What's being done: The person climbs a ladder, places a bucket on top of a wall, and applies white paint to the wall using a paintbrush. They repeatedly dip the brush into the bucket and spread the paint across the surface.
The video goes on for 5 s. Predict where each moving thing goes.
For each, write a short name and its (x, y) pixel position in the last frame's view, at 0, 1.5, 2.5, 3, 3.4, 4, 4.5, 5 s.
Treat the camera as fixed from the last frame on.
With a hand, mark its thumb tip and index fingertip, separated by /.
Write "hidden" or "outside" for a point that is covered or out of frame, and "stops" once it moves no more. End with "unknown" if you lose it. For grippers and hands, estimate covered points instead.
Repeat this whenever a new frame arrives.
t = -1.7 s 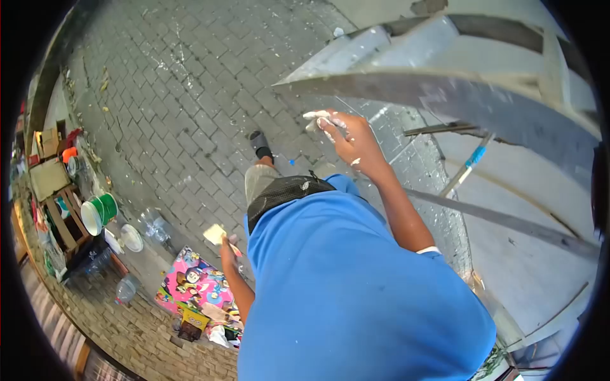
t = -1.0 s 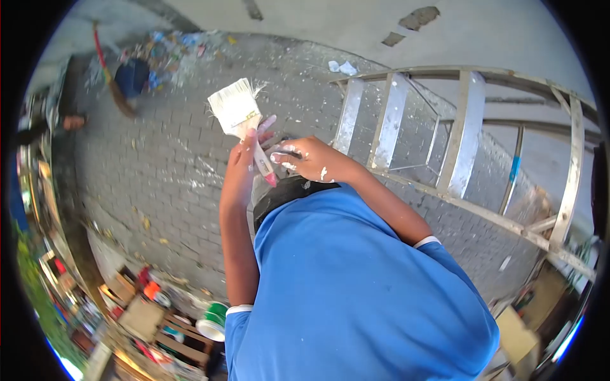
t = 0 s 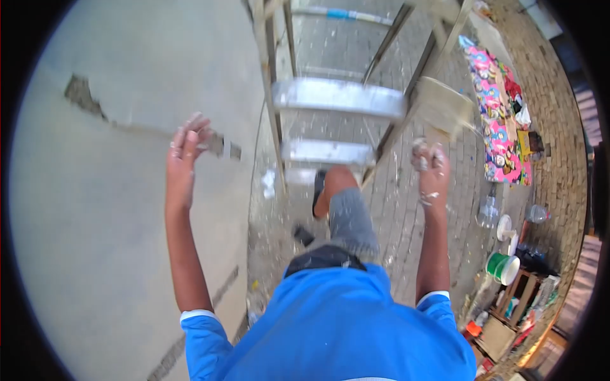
left hand: (194, 132)/(199, 118) outside unknown

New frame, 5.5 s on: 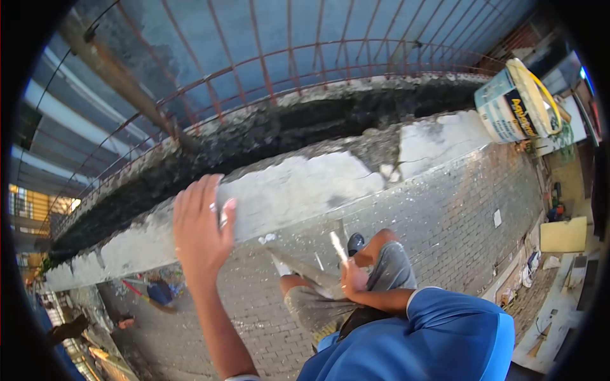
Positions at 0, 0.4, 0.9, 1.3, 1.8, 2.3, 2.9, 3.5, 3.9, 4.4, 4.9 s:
wide paintbrush: (340, 251) (331, 251) (474, 193) (559, 102) (529, 86) (528, 98) (519, 93) (531, 96) (545, 89) (547, 102) (465, 160)
right hand: (348, 265)/(351, 265) (333, 258)/(335, 258) (469, 206)/(465, 206) (563, 118)/(563, 115) (536, 100)/(533, 94) (530, 99)/(532, 92) (520, 101)/(517, 91) (531, 93)/(533, 102) (558, 96)/(554, 107) (563, 119)/(555, 125) (465, 197)/(471, 176)

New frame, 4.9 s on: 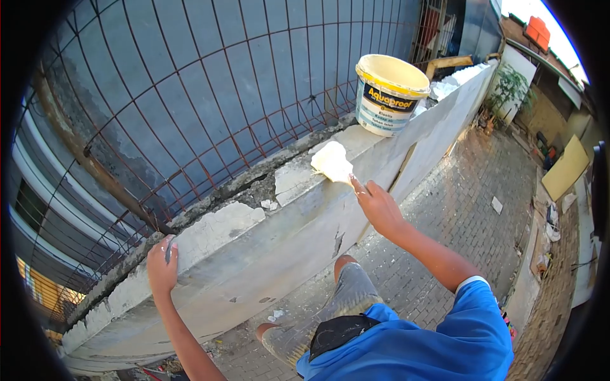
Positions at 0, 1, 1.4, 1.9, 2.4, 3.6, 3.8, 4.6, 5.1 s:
wide paintbrush: (340, 169) (332, 204) (357, 193) (367, 184) (384, 190) (408, 161) (391, 158) (385, 163) (400, 146)
right hand: (361, 198)/(352, 178) (332, 229)/(333, 225) (359, 214)/(356, 214) (373, 200)/(369, 203) (392, 200)/(385, 206) (409, 171)/(403, 178) (389, 161)/(384, 169) (382, 172)/(376, 185) (398, 153)/(389, 163)

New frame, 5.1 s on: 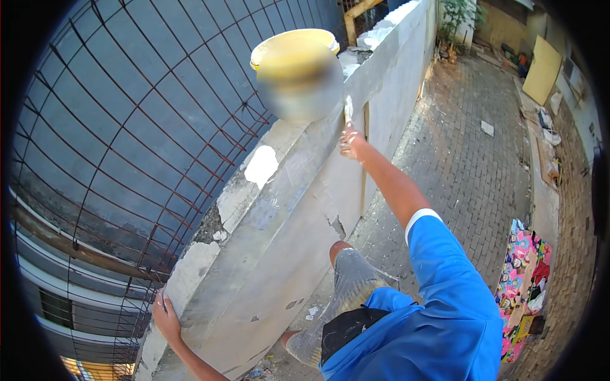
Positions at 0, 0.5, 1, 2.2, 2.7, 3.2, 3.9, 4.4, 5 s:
wide paintbrush: (348, 114) (355, 115) (357, 122) (339, 122) (343, 124) (337, 158) (355, 187) (373, 201) (386, 116)
right hand: (349, 122)/(344, 136) (359, 124)/(357, 140) (361, 132)/(360, 147) (339, 132)/(336, 149) (344, 133)/(341, 151) (340, 165)/(339, 182) (358, 197)/(356, 207) (377, 211)/(374, 216) (390, 124)/(388, 124)

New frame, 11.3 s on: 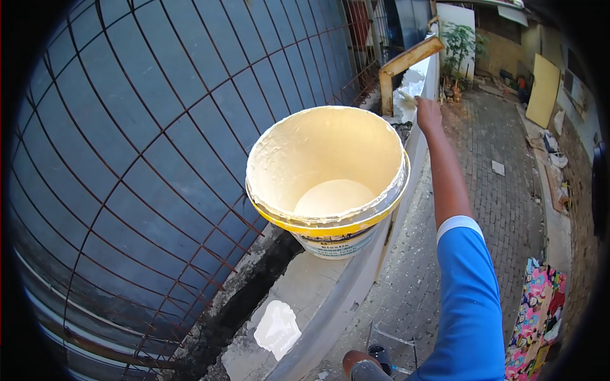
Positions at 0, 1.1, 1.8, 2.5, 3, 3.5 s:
wide paintbrush: hidden (449, 183) (301, 359) outside outside outside

